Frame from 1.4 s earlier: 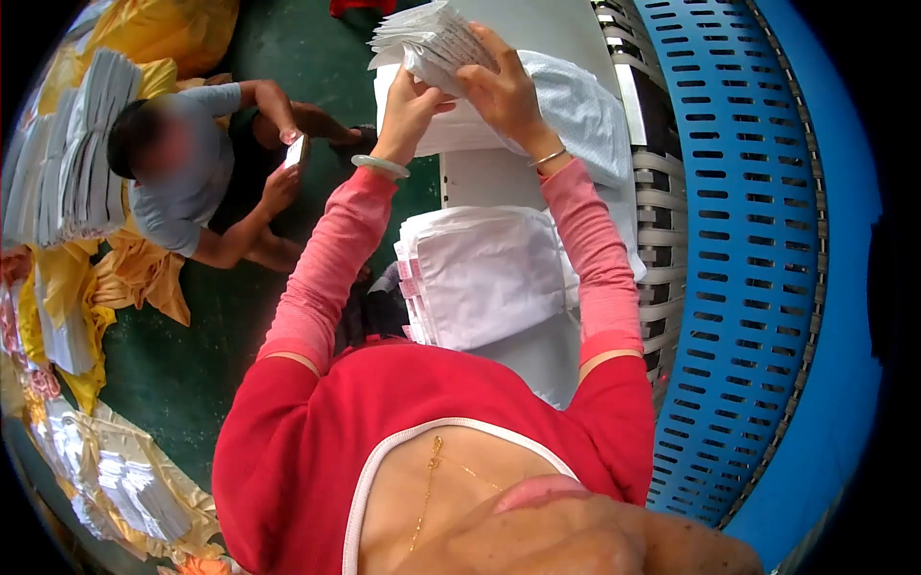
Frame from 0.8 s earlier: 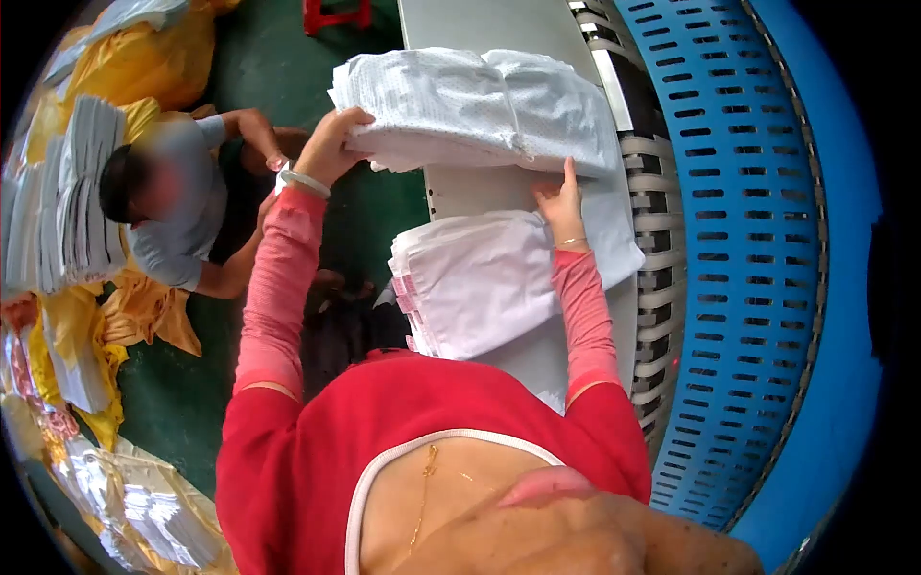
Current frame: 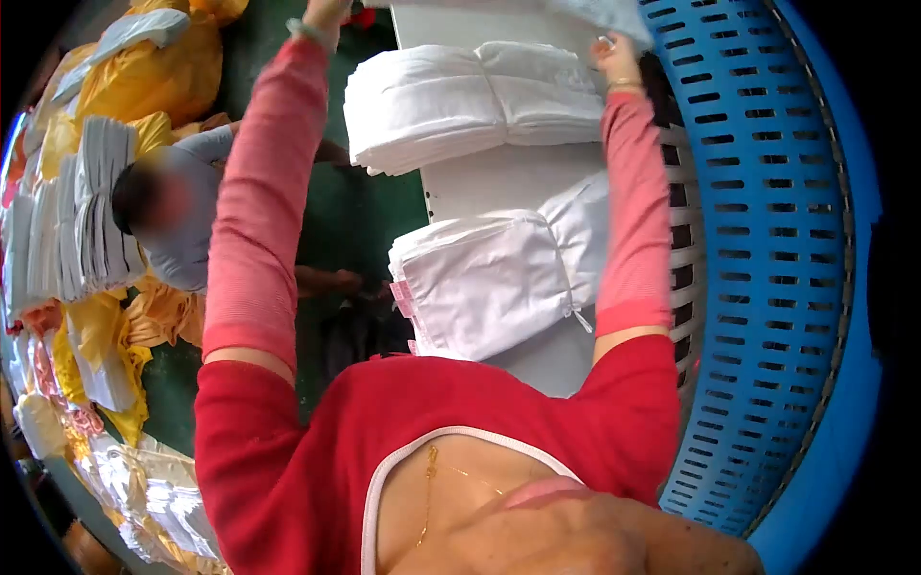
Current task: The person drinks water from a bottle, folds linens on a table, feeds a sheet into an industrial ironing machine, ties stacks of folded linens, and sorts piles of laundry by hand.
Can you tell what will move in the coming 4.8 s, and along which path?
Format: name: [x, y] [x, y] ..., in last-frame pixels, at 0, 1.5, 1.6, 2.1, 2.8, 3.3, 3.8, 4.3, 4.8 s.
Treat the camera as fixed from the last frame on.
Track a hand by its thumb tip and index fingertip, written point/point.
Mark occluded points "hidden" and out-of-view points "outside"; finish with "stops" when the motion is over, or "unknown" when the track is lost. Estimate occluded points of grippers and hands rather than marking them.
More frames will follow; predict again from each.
tied bundle of white textured linens: [554, 9] [456, 14] stops
tied bundle of smooth white linens: [482, 103] [446, 143] [451, 142] [441, 158] [423, 173] [269, 311] [314, 422] [324, 427] [316, 434]
left hand: outside [347, 132]/[373, 129] [366, 141]/[380, 137] [352, 153]/[369, 147] [334, 241]/[330, 200] [233, 477]/[204, 429] [294, 527]/[266, 481] [305, 528]/[274, 486] [303, 529]/[272, 485]
right hand: [598, 32]/[598, 32] [483, 182]/[474, 156] [463, 186]/[464, 158] [401, 140]/[401, 120] [533, 176]/[500, 193] [412, 197]/[402, 194] [448, 324]/[432, 313] [473, 336]/[459, 318] [452, 346]/[436, 322]

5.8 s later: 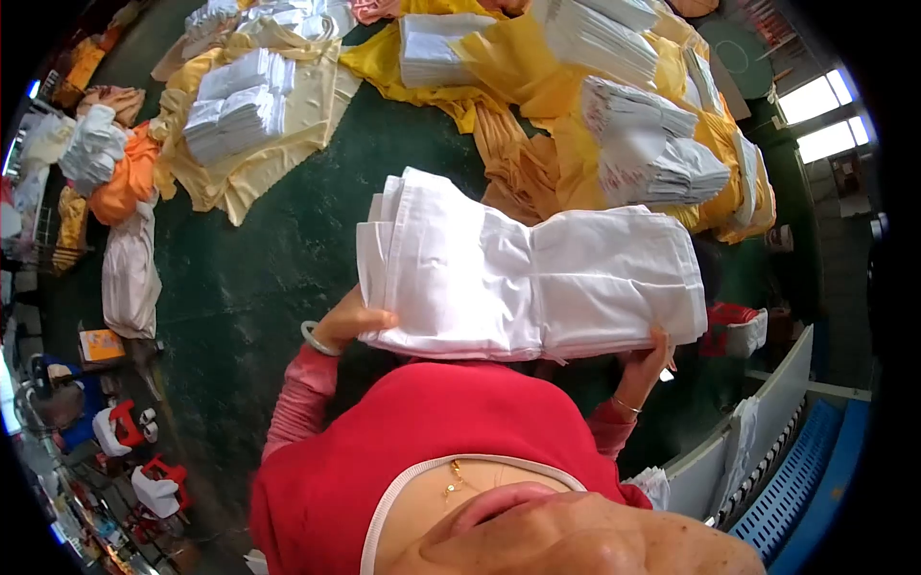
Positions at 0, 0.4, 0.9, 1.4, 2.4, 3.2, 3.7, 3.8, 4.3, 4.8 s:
tied bundle of smooth white linens: [530, 280] [478, 204] [419, 104] [384, 45] outside outside outside outside outside outside
left hand: [397, 320]/[406, 270] [340, 169]/[347, 148] [316, 45]/[321, 50] outside outside outside outside outside outside outside
right hand: [658, 330]/[664, 320] [589, 157]/[596, 149] outside outside outside outside outside outside outside outside

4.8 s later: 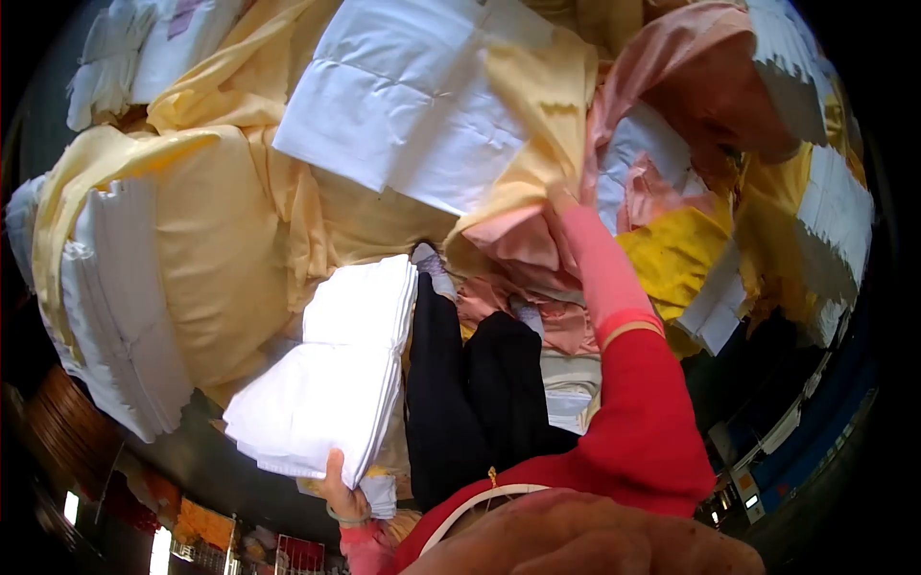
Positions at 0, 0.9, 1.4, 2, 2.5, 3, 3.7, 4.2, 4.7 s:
tied bundle of smooth white linens: [338, 367] [512, 105] [512, 105] [512, 105] hidden hidden hidden hidden hidden
pink satin cloth: [604, 151] [691, 85] [691, 85] [691, 85] [691, 85] [691, 85] hidden hidden hidden
pale yellow satin cloth: [540, 129] [564, 189] [564, 189] [564, 189] hidden hidden hidden hidden hidden
left hand: [335, 454]/[321, 435] [455, 335]/[455, 329] [552, 420]/[550, 402] [715, 391]/[710, 386] [753, 414]/[751, 411] [741, 418]/[740, 416] [765, 421]/[764, 420] [758, 412]/[757, 410] [792, 412]/[792, 411]
right hand: [554, 197]/[554, 193] [591, 427]/[590, 418] [626, 463]/[626, 457] [684, 480]/[685, 476] [646, 486]/[644, 487] [691, 472]/[690, 471] [698, 455]/[696, 455] [729, 460]/[730, 459] [764, 458]/[764, 457]

